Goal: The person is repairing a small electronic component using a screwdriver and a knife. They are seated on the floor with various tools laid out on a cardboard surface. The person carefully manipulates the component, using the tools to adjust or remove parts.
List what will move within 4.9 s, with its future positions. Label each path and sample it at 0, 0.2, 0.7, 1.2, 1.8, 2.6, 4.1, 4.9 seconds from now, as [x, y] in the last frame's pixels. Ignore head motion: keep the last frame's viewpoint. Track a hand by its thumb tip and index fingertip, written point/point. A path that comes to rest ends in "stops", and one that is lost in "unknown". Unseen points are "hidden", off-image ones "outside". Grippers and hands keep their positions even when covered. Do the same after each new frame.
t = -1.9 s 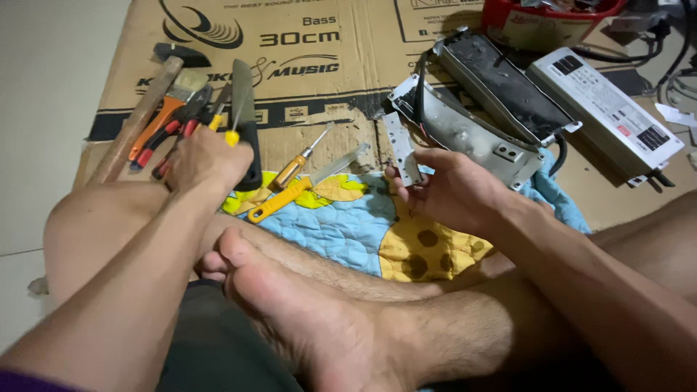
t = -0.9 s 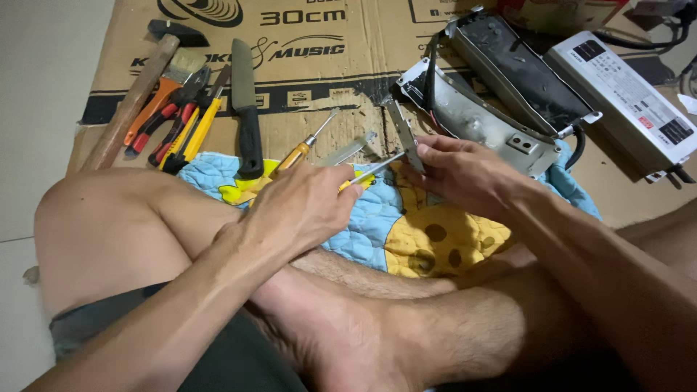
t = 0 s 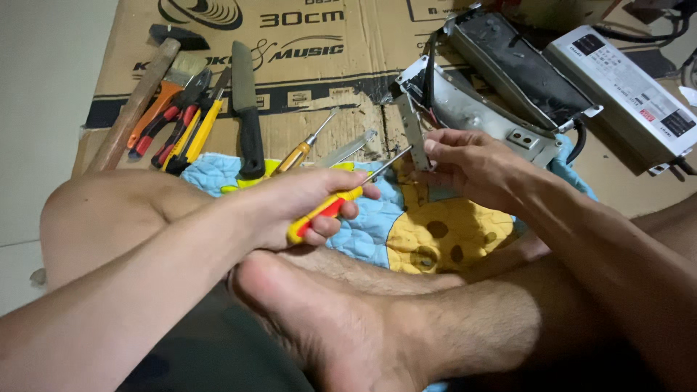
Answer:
small gray perforated metal component: [414, 134] [418, 137] [419, 126] [419, 150] [422, 129] [412, 158] [421, 150] [417, 160]
yellow and red screwdriver: [343, 200] [353, 183] [359, 186] [344, 208] [352, 169] [356, 198] stops
left hand: [364, 173]/[374, 192] [357, 189]/[359, 181] [364, 183]/[380, 166] [370, 193]/[379, 183] [360, 176]/[375, 160] [368, 198]/[378, 188] stops
right hand: [425, 146]/[419, 143] [428, 148]/[422, 146] [434, 133]/[426, 138] [430, 159]/[425, 165] [427, 158]/[433, 145] [426, 177]/[431, 159] [439, 156]/[436, 157] [430, 161]/[426, 157]

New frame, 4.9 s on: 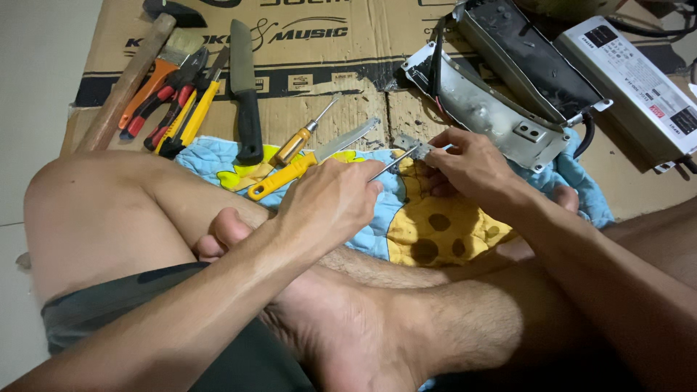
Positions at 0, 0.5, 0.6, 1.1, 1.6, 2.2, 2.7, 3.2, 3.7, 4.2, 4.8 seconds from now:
small gray perforated metal component: [420, 150] [420, 152] [421, 151] [421, 151] [421, 151] [421, 150] [421, 151] [420, 152] [417, 151] [434, 131] [444, 124]
yellow and red screwdriver: [362, 186] [364, 183] [366, 181] [368, 182] [367, 183] [367, 184] [367, 184] [370, 182] [369, 182] [384, 174] [382, 171]
left hand: [372, 185]/[381, 172] [359, 188]/[373, 182] [357, 186]/[374, 178] [363, 188]/[374, 184] [367, 184]/[372, 189] [370, 182]/[376, 186] [369, 183]/[375, 184] [364, 187]/[378, 174] [370, 190]/[382, 176] [390, 172]/[401, 163] [396, 169]/[397, 152]
right hand: [434, 152]/[430, 147] [423, 156]/[416, 144] [430, 143]/[418, 145] [435, 145]/[426, 146] [440, 147]/[429, 141] [437, 146]/[424, 143] [436, 147]/[426, 144] [433, 150]/[418, 144] [431, 151]/[424, 144] [440, 140]/[439, 138] [459, 104]/[438, 120]

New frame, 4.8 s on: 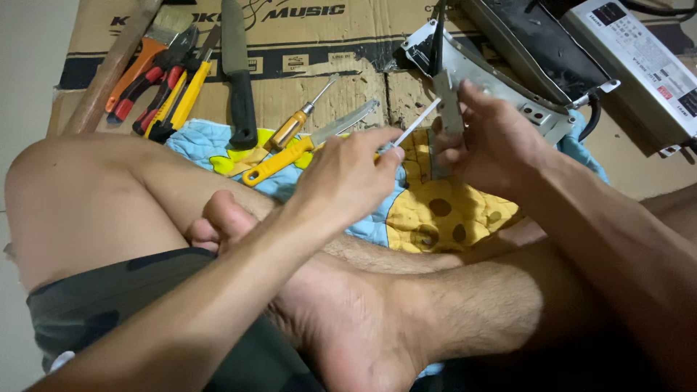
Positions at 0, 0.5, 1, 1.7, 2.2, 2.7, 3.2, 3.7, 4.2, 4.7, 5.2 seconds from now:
small gray perforated metal component: [448, 103] [450, 120] [450, 122] [428, 130] [443, 127] [451, 127] [448, 137] [434, 144] [438, 143] stops
yellow and red screwdriver: [383, 152] [381, 169] [382, 169] [373, 195] [381, 194] [385, 193] [379, 169] [381, 178] [384, 179] stops
left hand: [398, 150]/[399, 133] [394, 163]/[401, 153] [395, 164]/[401, 157] [394, 164]/[396, 170] [403, 161]/[416, 162] [398, 162]/[406, 157] [380, 164]/[394, 144] [383, 171]/[399, 151] [393, 181]/[408, 160] [388, 169]/[405, 151] [390, 170]/[408, 163]
right hand: [464, 82]/[442, 99] [466, 91]/[446, 113] [464, 93]/[449, 115] [429, 117]/[436, 139] [439, 99]/[432, 126] [454, 90]/[436, 119] [441, 122]/[424, 141] [424, 140]/[417, 146] [432, 135]/[427, 145] [426, 137]/[426, 145] [425, 138]/[435, 152]

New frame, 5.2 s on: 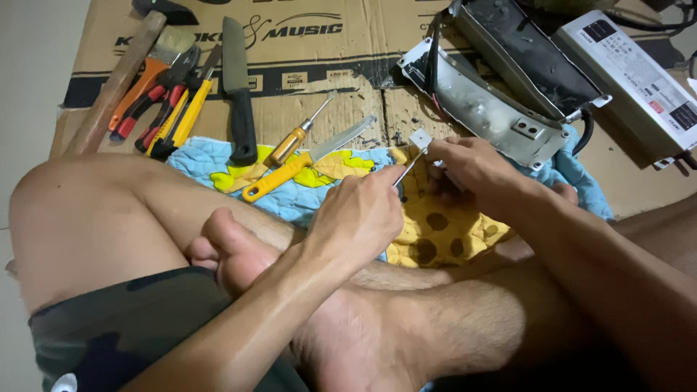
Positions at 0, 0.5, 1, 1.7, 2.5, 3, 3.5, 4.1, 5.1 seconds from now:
small gray perforated metal component: [436, 158] [440, 154] [436, 152] [449, 139] [440, 146] [427, 147] [428, 149] [422, 138] [422, 136]
yellow and red screwdriver: [383, 196] [386, 193] [382, 193] [367, 192] [381, 193] [383, 188] [386, 186] [380, 207] [387, 206]
left hand: [386, 187]/[404, 179] [387, 192]/[407, 178] [384, 197]/[407, 179] [374, 143]/[386, 137] [398, 199]/[409, 171] [391, 183]/[407, 159] [392, 182]/[415, 162] [399, 174]/[411, 161] [416, 179]/[429, 160]
right hand: [421, 153]/[430, 166] [444, 136]/[437, 157] [435, 130]/[424, 150] [454, 117]/[438, 138] [440, 135]/[429, 145] [433, 145]/[422, 139] [431, 133]/[426, 138] [422, 139]/[412, 131] [440, 138]/[434, 133]

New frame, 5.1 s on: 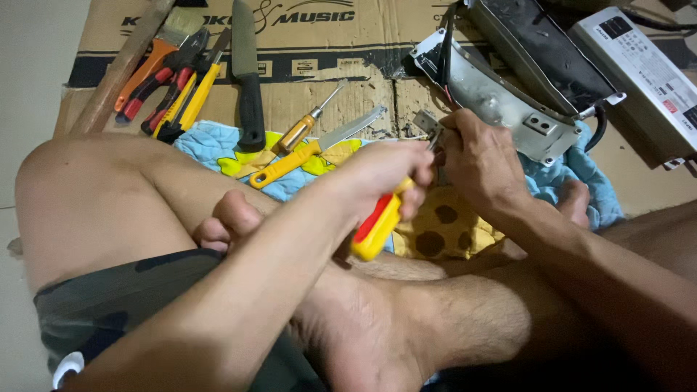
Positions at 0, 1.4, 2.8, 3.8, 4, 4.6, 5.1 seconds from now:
small gray perforated metal component: [432, 130] [434, 138] [444, 142] [449, 136] [451, 138] [430, 165] [433, 152]
yellow and red screwdriver: [396, 198] [402, 204] [398, 178] [401, 171] [393, 158] [388, 162] [387, 177]
left hand: [428, 172]/[440, 153] [429, 162]/[435, 154] [407, 164]/[428, 164] [405, 158]/[426, 151] [399, 142]/[413, 137] [398, 150]/[402, 158] [398, 164]/[400, 172]
right hand: [451, 132]/[444, 126] [451, 144]/[442, 130] [451, 134]/[441, 129] [453, 124]/[441, 132] [444, 127]/[444, 131] [417, 165]/[434, 147] [444, 146]/[437, 148]

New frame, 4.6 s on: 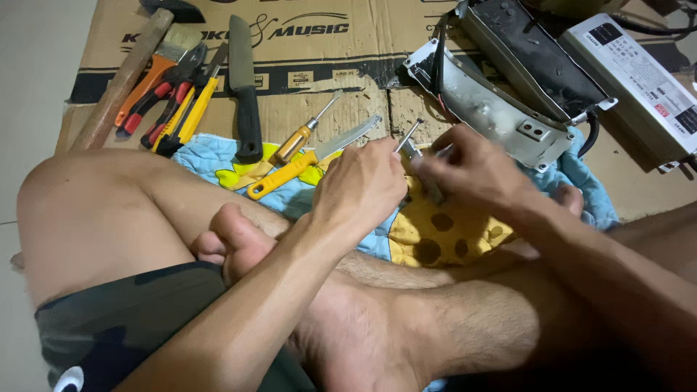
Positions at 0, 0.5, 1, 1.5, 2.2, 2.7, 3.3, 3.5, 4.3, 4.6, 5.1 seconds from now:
small gray perforated metal component: [425, 172] [428, 159] [441, 144] [436, 143] [419, 169] [420, 167] [416, 167] stops
yellow and red screwdriver: [381, 171] [380, 185] [385, 180] [387, 184] [282, 128] [275, 137] stops
small amber-handled screwdriver: [303, 132] [303, 132] [303, 132] [303, 132] [303, 132] [356, 173] [373, 177] [376, 178] [377, 182] [380, 183] [375, 187]
left hand: [391, 159]/[396, 166] [392, 173]/[394, 180] [395, 168]/[399, 175] [392, 174]/[398, 186] [315, 117]/[312, 120] [370, 171]/[364, 184] [370, 180]/[375, 189] [376, 188]/[381, 197] [376, 184]/[378, 188] [379, 182]/[385, 192] [397, 167]/[410, 182]
right hand: [412, 172]/[429, 154] [439, 153]/[432, 155] [452, 142]/[444, 145] [441, 147]/[435, 138] [416, 162]/[416, 165] [417, 161]/[419, 163] [399, 177]/[403, 174] [403, 175]/[408, 170] [412, 160]/[412, 162] [406, 169]/[410, 165] [409, 165]/[413, 160]

